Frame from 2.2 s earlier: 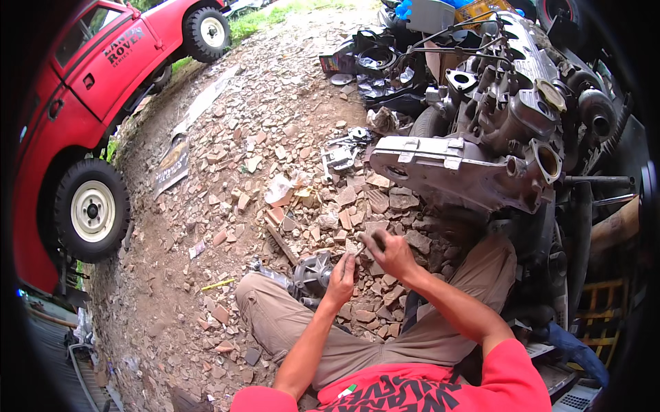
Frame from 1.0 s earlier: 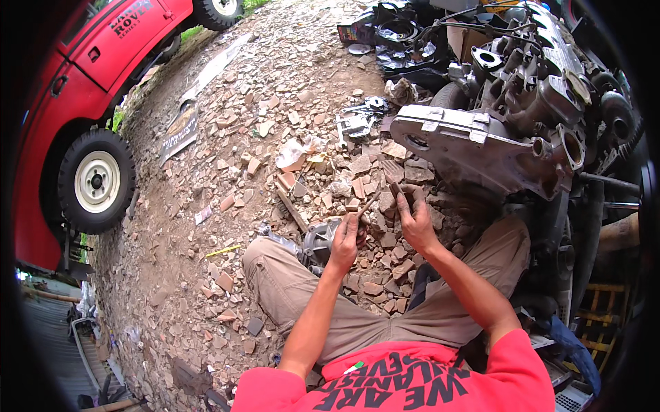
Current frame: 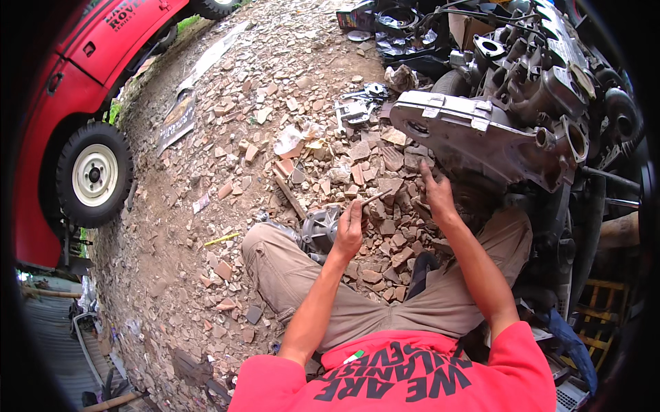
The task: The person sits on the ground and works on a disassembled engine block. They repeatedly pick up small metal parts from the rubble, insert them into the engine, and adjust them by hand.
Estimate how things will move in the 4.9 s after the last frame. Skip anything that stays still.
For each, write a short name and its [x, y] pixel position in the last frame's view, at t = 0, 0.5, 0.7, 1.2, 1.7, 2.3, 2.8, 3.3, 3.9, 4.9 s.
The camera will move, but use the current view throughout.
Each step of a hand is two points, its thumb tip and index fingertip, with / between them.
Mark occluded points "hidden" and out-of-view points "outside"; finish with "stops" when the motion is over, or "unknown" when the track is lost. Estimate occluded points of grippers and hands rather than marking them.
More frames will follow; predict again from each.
gray metal water pump housing: [321, 230] [321, 230] [321, 230] [321, 230] [321, 230] [321, 230] [321, 230] [324, 237] [323, 239] [384, 206]
long steel bolt: [375, 197] [373, 219] [377, 216] [386, 205] [371, 205] hidden hidden hidden hidden hidden
bunch of dark long bolts: [432, 172] [391, 195] [394, 192] [404, 184] [387, 194] [397, 205] hidden hidden hidden hidden
left hand: [357, 202]/[366, 214] [382, 216]/[383, 214] [373, 209]/[384, 218] [378, 213]/[385, 206] [363, 204]/[370, 200] [322, 196]/[330, 194] [374, 230]/[376, 235] [304, 210]/[309, 215] [312, 222]/[302, 223] [358, 186]/[373, 187]
right hand: [421, 165]/[418, 175] [382, 200]/[387, 201] [383, 198]/[389, 197] [394, 186]/[399, 193] [385, 198]/[383, 182] [397, 212]/[391, 204] [373, 209]/[370, 225] [343, 222]/[364, 231] [325, 222]/[340, 234] [398, 191]/[409, 195]

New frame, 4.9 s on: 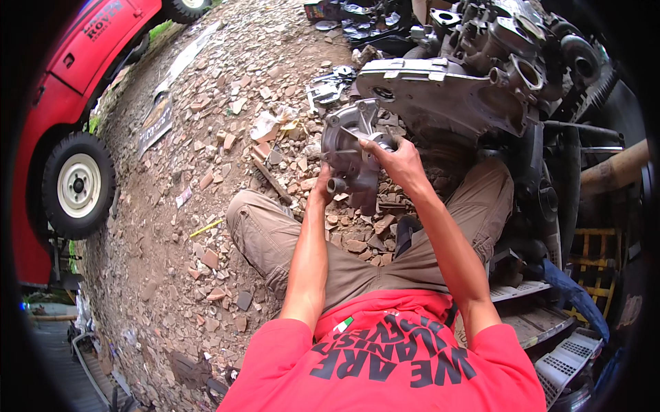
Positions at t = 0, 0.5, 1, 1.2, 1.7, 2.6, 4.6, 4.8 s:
gray metal water pump housing: [351, 149] [473, 137] [530, 140] [542, 137] [552, 110] [528, 115] hidden [529, 115]
long steel bolt: hidden hidden hidden hidden hidden [517, 155] [511, 143] [510, 144]
left hand: [331, 155]/[345, 156] [350, 130]/[379, 138] [446, 122]/[450, 121] [454, 110]/[462, 112] [445, 87]/[470, 93] [440, 84]/[466, 90] unknown
right hand: [366, 143]/[379, 150] [460, 165]/[444, 171] [474, 162]/[474, 162] [470, 152]/[482, 156] [483, 135]/[493, 139] [516, 162]/[508, 147] [513, 153]/[504, 141] [510, 153]/[501, 146]

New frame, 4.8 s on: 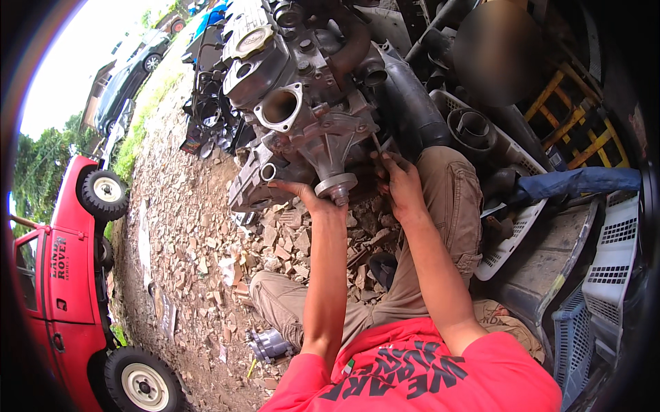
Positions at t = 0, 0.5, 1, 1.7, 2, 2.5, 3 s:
right hand: [383, 154]/[371, 156] [382, 156]/[370, 157] [385, 156]/[371, 158] [384, 151]/[373, 152] [384, 149]/[379, 150] [384, 137]/[377, 142] [385, 146]/[381, 147]

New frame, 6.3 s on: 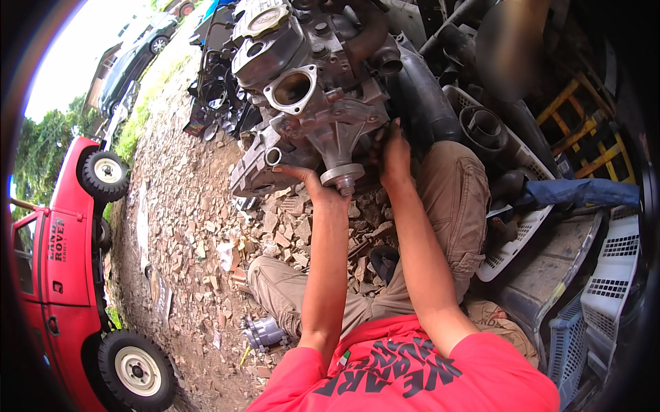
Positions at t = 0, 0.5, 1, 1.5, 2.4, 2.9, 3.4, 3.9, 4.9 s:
gray metal water pump housing: hidden hidden [335, 131] [335, 129] [334, 131] [330, 140] [328, 145] [326, 150] [327, 151]
steel mounting bolt: hidden hidden hidden hidden [398, 136] [398, 132] [399, 127] [399, 124] [397, 119]

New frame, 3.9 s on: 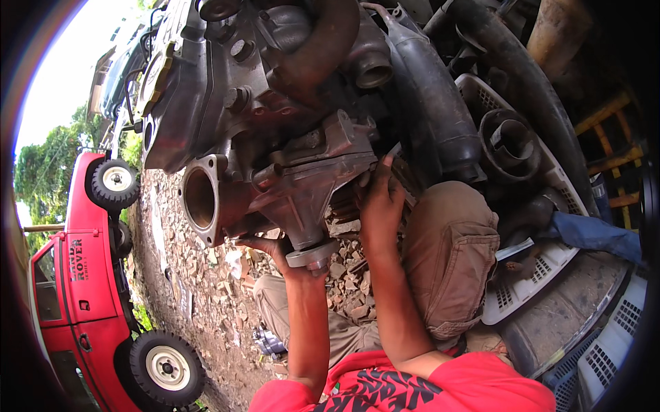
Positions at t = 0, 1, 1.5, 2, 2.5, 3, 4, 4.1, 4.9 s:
left hand: [241, 242]/[282, 197] [245, 240]/[284, 198] [238, 246]/[265, 191] [242, 246]/[277, 196] [254, 237]/[308, 194] [254, 223]/[300, 180] [258, 214]/[311, 166] [259, 213]/[312, 164] [254, 215]/[305, 168]
right hand: [388, 158]/[360, 179] [384, 160]/[360, 188] [381, 162]/[367, 169] [387, 160]/[365, 185] [388, 158]/[371, 180] [387, 150]/[375, 159] [386, 143]/[384, 143] [391, 139]/[387, 138] [395, 145]/[377, 159]

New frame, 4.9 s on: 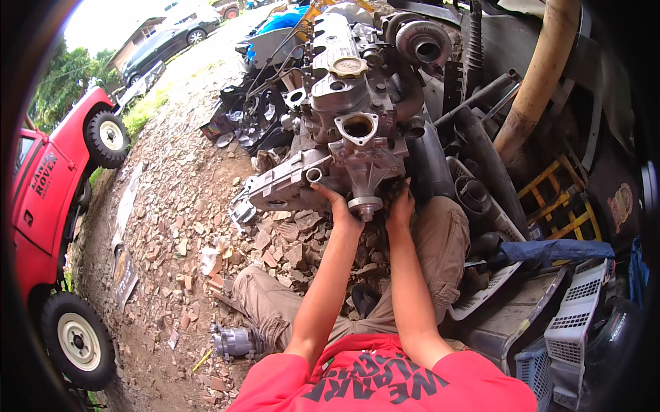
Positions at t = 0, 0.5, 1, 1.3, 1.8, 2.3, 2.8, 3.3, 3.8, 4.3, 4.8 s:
dark steel bolt: hidden hidden hidden hidden hidden hidden [269, 283] [275, 276] [263, 269] [265, 276] [259, 277]
dark steel bolt: hidden hidden hidden hidden hidden hidden hidden hidden [289, 249] [265, 272] [264, 274]
left hand: [312, 184]/[347, 176] [302, 195]/[335, 187] [238, 256]/[250, 253] [255, 272]/[248, 273] [272, 301]/[266, 296] [271, 302]/[265, 297] [274, 289]/[271, 285] [280, 279]/[281, 280] [266, 268]/[269, 268] [265, 279]/[271, 280] [257, 282]/[266, 287]
right hand: [409, 177]/[393, 185] [386, 189]/[374, 190] [320, 235]/[322, 243] [314, 271]/[323, 269] [301, 293]/[300, 287] [294, 296]/[295, 288] [270, 277]/[275, 275] [338, 284]/[336, 278] [289, 256]/[290, 251] [272, 283]/[257, 272] [273, 289]/[254, 275]

